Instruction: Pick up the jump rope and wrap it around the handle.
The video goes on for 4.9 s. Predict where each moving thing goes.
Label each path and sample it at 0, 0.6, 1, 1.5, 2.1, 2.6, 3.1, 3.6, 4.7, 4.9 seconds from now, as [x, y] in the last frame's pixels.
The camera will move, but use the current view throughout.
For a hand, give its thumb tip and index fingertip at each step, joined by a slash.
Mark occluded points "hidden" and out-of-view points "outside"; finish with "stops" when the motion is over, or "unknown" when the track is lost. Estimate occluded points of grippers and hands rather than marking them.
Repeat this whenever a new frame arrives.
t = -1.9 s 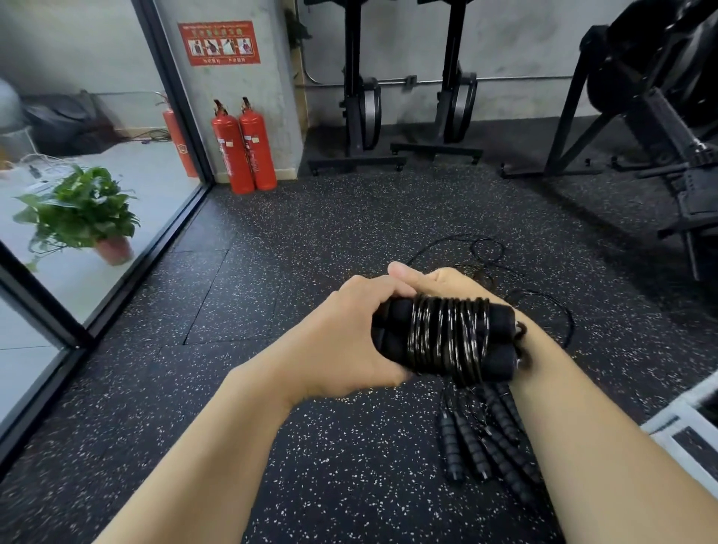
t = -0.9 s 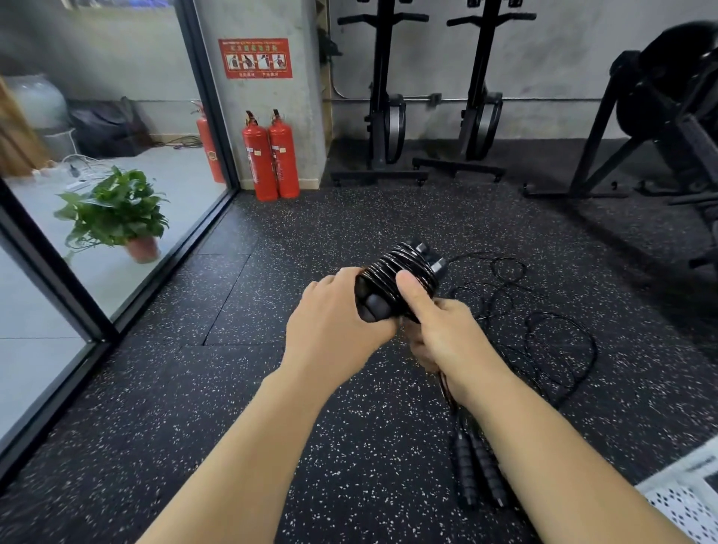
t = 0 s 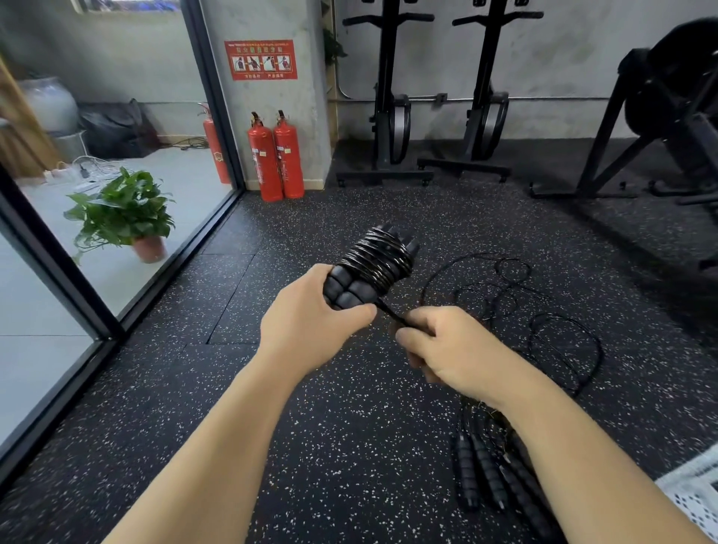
black jump rope with foam handles: [368, 269] [376, 280] [365, 278] [382, 298] [449, 382] [437, 332] [381, 288] [357, 274] [374, 276] [372, 280]
left hand: [376, 310]/[353, 289] [367, 312]/[347, 295] [377, 308]/[355, 297] [377, 328]/[365, 294] [403, 402]/[391, 364] [408, 387]/[407, 356] [379, 299]/[397, 310] [354, 276]/[386, 293] [382, 292]/[403, 296] [381, 300]/[392, 292]
right hand: [394, 333]/[397, 352] [408, 298]/[418, 338] [388, 347]/[417, 382] [403, 310]/[400, 328] [421, 304]/[413, 309] [430, 328]/[396, 335] [402, 327]/[398, 334] [396, 305]/[389, 298] [409, 287]/[405, 299] [409, 307]/[394, 304]

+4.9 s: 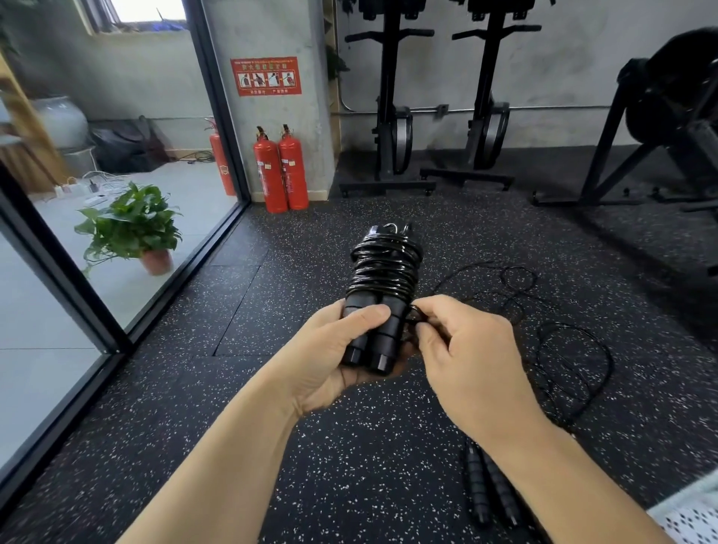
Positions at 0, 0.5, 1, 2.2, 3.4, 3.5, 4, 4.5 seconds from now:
black jump rope with foam handles: [381, 294] [381, 308] [379, 300] [379, 310] [365, 305] [369, 309] [367, 316] [369, 317]
left hand: [391, 314]/[401, 306] [382, 326]/[377, 315] [392, 315]/[384, 316] [400, 338]/[377, 325] [384, 330]/[363, 321] [387, 336]/[362, 326] [386, 339]/[354, 286] [385, 343]/[362, 296]
right hand: [418, 321]/[403, 318] [392, 338]/[410, 349] [387, 328]/[396, 306] [395, 343]/[391, 314] [391, 324]/[373, 297] [393, 326]/[377, 304] [393, 336]/[377, 319] [379, 324]/[384, 328]

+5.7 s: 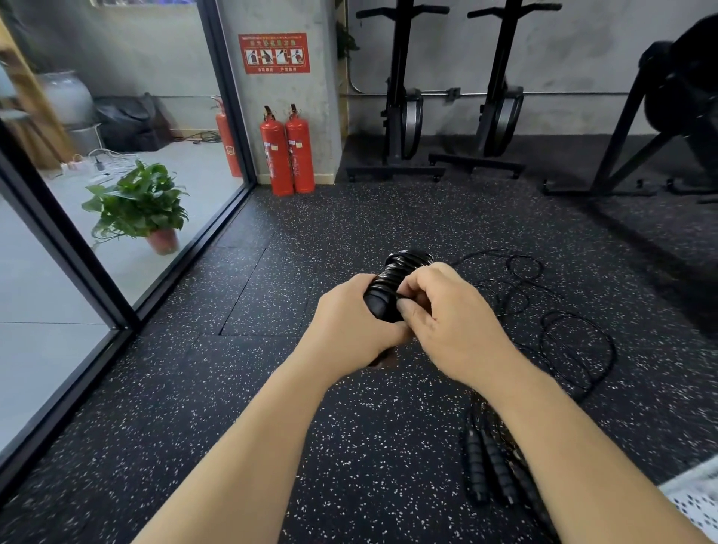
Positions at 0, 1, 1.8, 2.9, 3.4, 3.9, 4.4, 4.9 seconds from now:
black jump rope with foam handles: [388, 292] [389, 294] [388, 284] [405, 274] [410, 271] [417, 280] [422, 284] [429, 292]
left hand: [404, 326]/[398, 305] [403, 314]/[396, 312] [407, 298]/[401, 301] [416, 280]/[414, 284] [421, 272]/[423, 284] [428, 277]/[428, 293] [435, 292]/[429, 295] [446, 319]/[441, 305]
right hand: [398, 298]/[398, 300] [406, 300]/[410, 302] [404, 301]/[406, 299] [420, 285]/[424, 284] [421, 283]/[419, 280] [439, 290]/[428, 286] [438, 296]/[436, 295] [449, 296]/[455, 306]

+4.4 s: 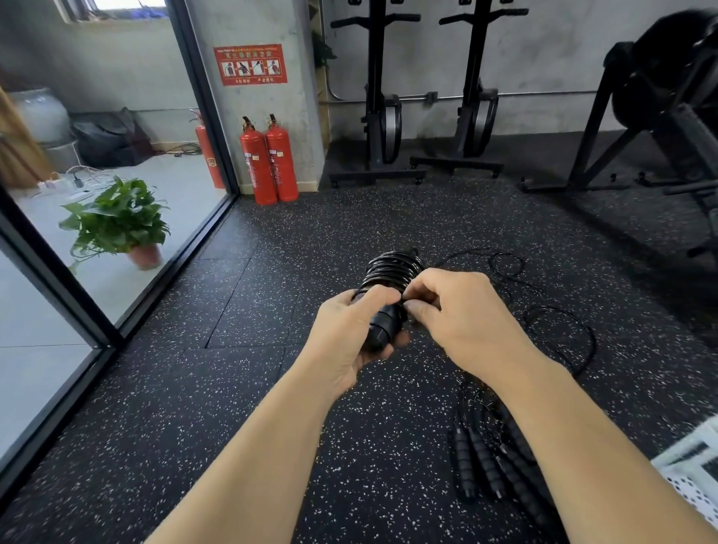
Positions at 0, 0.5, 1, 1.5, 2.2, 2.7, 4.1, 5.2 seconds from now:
black jump rope with foam handles: [387, 288] [394, 295] [407, 285] [420, 283] [409, 299] [413, 291] [452, 302] outside
left hand: [399, 295]/[396, 298] [411, 320]/[407, 308] [418, 303]/[418, 302] [430, 299]/[430, 304] [413, 300]/[418, 307] [418, 293]/[419, 303] [432, 292]/[436, 276] [694, 456]/[693, 423]
right hand: [403, 299]/[401, 297] [413, 298]/[419, 307] [426, 292]/[434, 304] [441, 285]/[447, 297] [416, 300]/[428, 309] [422, 284]/[430, 301] [459, 290]/[454, 306] [703, 432]/[700, 448]

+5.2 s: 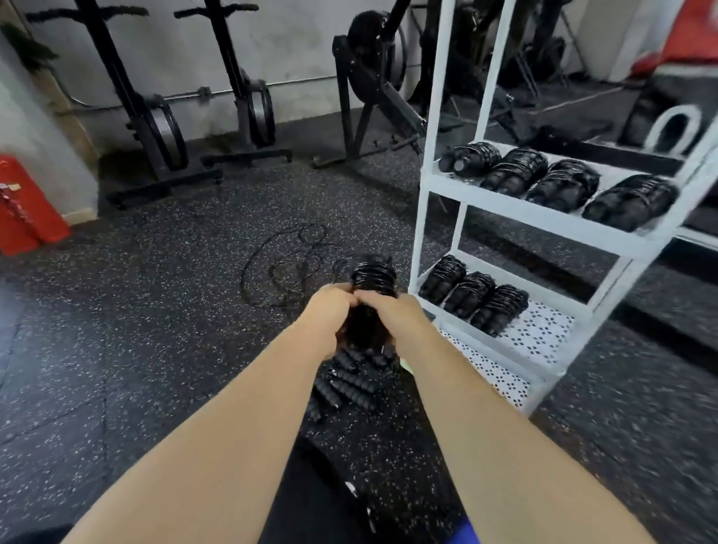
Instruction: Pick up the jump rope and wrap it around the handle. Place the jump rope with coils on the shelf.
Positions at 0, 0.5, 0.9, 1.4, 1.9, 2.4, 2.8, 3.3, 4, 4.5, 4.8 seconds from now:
black jump rope with foam handles: [370, 296] [471, 288] [540, 309] [550, 317] [548, 331] [548, 331] [548, 331] hidden hidden hidden hidden
black jump rope with foam handles: [320, 396] [320, 396] [320, 396] [320, 396] [320, 396] [320, 396] [320, 396] [320, 396] [322, 392] [304, 389] [293, 389]
left hand: [355, 305]/[359, 288] [441, 311]/[452, 283] [464, 319]/[467, 292] [478, 319]/[479, 294] [398, 289]/[393, 257] [236, 297]/[232, 246] [253, 310]/[252, 277] [284, 341]/[280, 333] [328, 378]/[292, 380] [313, 390]/[279, 373] [305, 391]/[275, 373]
right hand: [353, 290]/[372, 301] [452, 291]/[467, 291] [522, 307]/[551, 327] [531, 320]/[573, 337] [435, 292]/[450, 289] [323, 282]/[338, 270] [314, 293]/[323, 284] [320, 321]/[323, 313] [334, 349]/[332, 342] [332, 353]/[330, 345] [325, 354]/[324, 346]

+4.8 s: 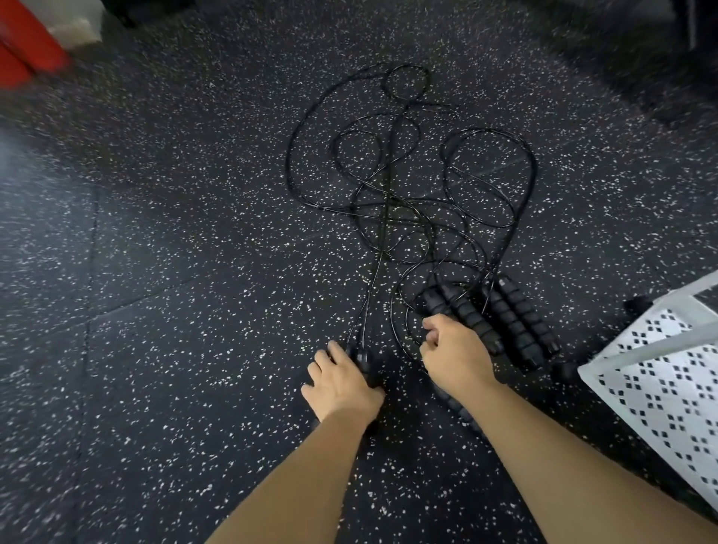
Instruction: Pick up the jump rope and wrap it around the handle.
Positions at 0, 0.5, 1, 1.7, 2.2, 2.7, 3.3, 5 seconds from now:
black jump rope with foam handles: [359, 384] [312, 385] [165, 352] hidden hidden hidden hidden hidden
left hand: [379, 385]/[329, 341] [334, 392]/[297, 361] [201, 369]/[159, 322] unknown
right hand: [428, 337]/[424, 315] [409, 338]/[406, 319] [315, 322]/[312, 293] unknown

